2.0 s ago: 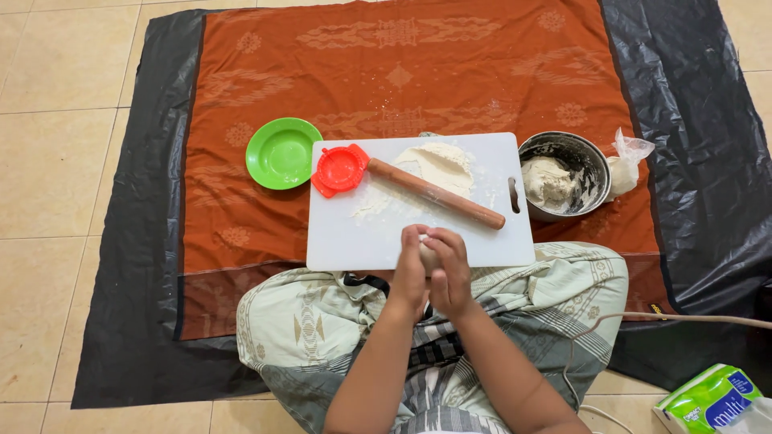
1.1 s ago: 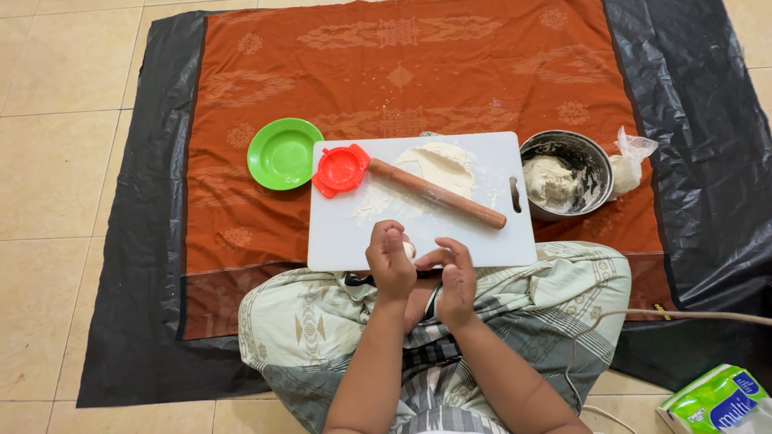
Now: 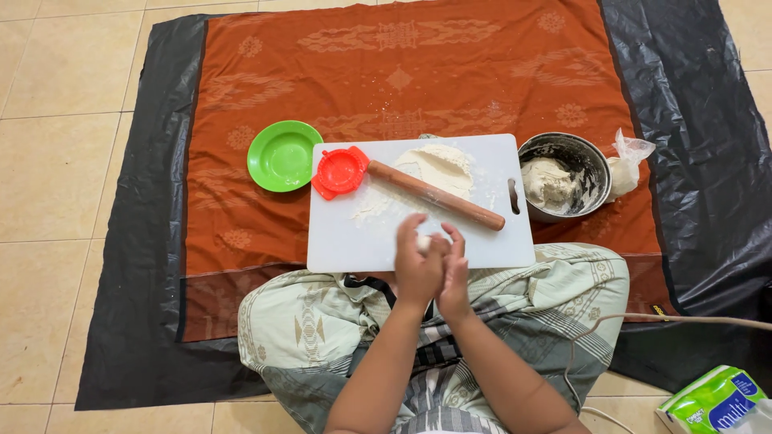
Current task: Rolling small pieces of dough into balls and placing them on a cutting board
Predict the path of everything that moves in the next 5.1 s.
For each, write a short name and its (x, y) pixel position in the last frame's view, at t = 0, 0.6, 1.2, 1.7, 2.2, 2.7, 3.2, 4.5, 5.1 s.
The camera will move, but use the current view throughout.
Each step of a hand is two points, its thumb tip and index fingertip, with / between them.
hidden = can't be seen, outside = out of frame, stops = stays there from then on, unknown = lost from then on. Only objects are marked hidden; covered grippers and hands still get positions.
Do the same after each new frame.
small white dough ball: (423, 245) (434, 258) (448, 255) (457, 272) (467, 291) (477, 312) (409, 309) hidden (426, 302)
left hand: (442, 236)/(427, 214) (429, 231)/(424, 223) (435, 245)/(434, 230) (423, 260)/(427, 281) (424, 291)/(429, 273) (431, 299)/(438, 292) (420, 293)/(418, 284) (446, 287)/(440, 259) (401, 270)/(420, 272)
right hand: (471, 251)/(443, 225) (440, 258)/(430, 239) (466, 239)/(451, 230) (465, 286)/(444, 275) (448, 313)/(443, 314) (451, 299)/(471, 292) (456, 322)/(448, 278) (473, 299)/(451, 263) (432, 322)/(415, 286)

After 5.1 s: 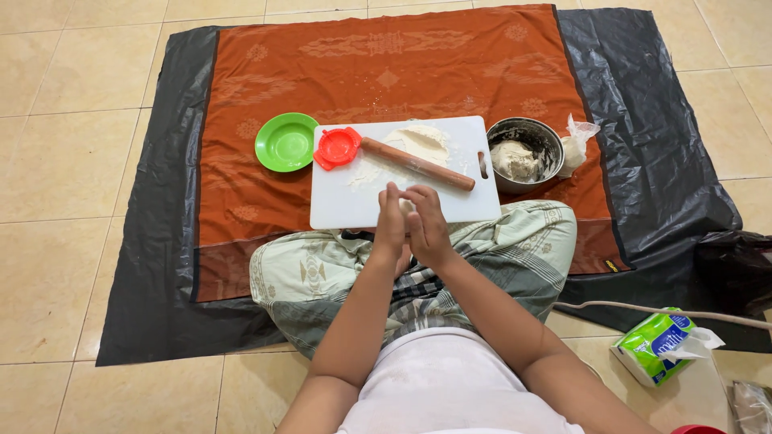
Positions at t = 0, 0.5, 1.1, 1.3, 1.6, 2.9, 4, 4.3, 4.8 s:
small white dough ball: (407, 209) (437, 215) (398, 212) (404, 213) hidden (407, 207) (393, 218) (396, 219) (400, 220)
left hand: (388, 184)/(402, 197) (408, 198)/(413, 199) (391, 185)/(396, 205) (393, 187)/(405, 204) (403, 191)/(420, 192) (396, 189)/(403, 191) (379, 191)/(394, 212) (394, 188)/(408, 186) (408, 202)/(402, 187)
right hand: (411, 212)/(398, 193) (408, 211)/(426, 218) (418, 217)/(407, 201) (413, 220)/(400, 197) (410, 195)/(422, 204) (415, 212)/(400, 198) (416, 222)/(401, 200) (432, 199)/(417, 208) (417, 211)/(419, 185)

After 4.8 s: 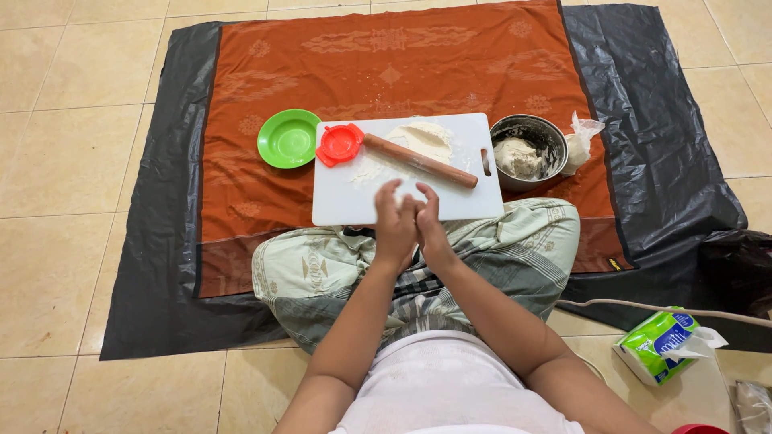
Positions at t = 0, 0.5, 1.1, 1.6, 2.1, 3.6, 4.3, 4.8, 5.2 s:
small white dough ball: (401, 217) (405, 219) (419, 205) (389, 216) hidden (396, 237) (392, 171) (411, 212) (412, 211)
left hand: (409, 200)/(403, 185) (389, 188)/(397, 196) (413, 201)/(403, 184) (372, 186)/(388, 202) (404, 196)/(413, 184) (352, 171)/(380, 181) (401, 161)/(401, 143) (385, 179)/(406, 184) (409, 191)/(425, 198)
right hand: (418, 209)/(420, 182) (415, 215)/(406, 193) (435, 195)/(427, 182) (407, 237)/(406, 206) (433, 194)/(417, 206) (399, 240)/(401, 231) (420, 204)/(404, 180) (429, 234)/(417, 196) (442, 193)/(445, 227)

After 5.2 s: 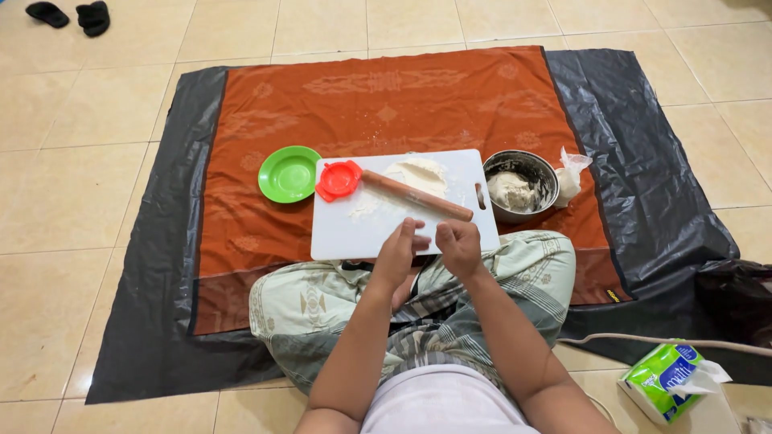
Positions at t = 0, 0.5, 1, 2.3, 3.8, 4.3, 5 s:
small white dough ball: (412, 239) (413, 239) (415, 238) (415, 236) (443, 236) hidden hidden
left hand: (409, 219)/(424, 225) (391, 206)/(404, 214) (407, 203)/(406, 207) (405, 202)/(401, 203) (410, 218)/(419, 223) (389, 216)/(396, 220) (399, 217)/(415, 226)
right hand: (441, 221)/(444, 254) (431, 236)/(419, 209) (424, 228)/(407, 223) (425, 227)/(413, 221) (422, 224)/(435, 228) (423, 240)/(413, 213) (429, 216)/(429, 238)

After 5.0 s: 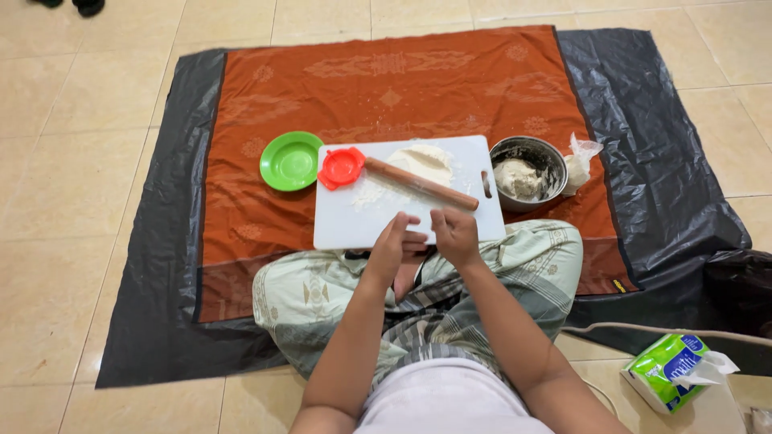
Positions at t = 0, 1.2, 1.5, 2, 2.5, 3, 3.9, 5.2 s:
small white dough ball: hidden hidden (444, 250) (383, 241) (403, 238) (425, 235) hidden hidden
left hand: (402, 211)/(418, 221) (403, 214)/(414, 209) (419, 230)/(426, 229) (373, 221)/(385, 234) (416, 225)/(426, 221) (432, 235)/(426, 219) (420, 240)/(424, 240) (397, 227)/(415, 218)
right hand: (433, 211)/(433, 233) (431, 229)/(417, 224) (420, 242)/(432, 260) (405, 265)/(405, 236) (439, 225)/(425, 229) (441, 239)/(432, 216) (436, 240)/(436, 261) (439, 233)/(427, 233)

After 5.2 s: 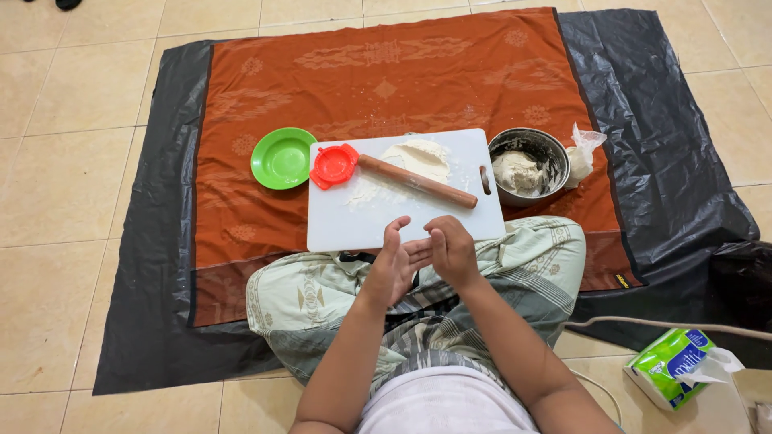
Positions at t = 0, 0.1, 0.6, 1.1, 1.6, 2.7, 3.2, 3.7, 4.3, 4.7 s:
small white dough ball: hidden hidden hidden (408, 240) (431, 238) hidden (430, 234) (398, 231) (443, 228) (421, 226)
left hand: (391, 225)/(410, 213) (395, 231)/(410, 227) (398, 226)/(403, 212) (390, 215)/(411, 219) (399, 218)/(418, 219) (394, 212)/(394, 213) (412, 224)/(415, 214) (390, 207)/(401, 227) (403, 214)/(396, 207) (420, 224)/(415, 210)
right hand: (435, 229)/(423, 229) (429, 233)/(427, 225) (434, 255)/(424, 221) (412, 254)/(403, 222) (408, 231)/(426, 233) (415, 238)/(401, 227) (445, 208)/(430, 218) (426, 240)/(409, 224) (428, 224)/(432, 214) (433, 225)/(430, 206)

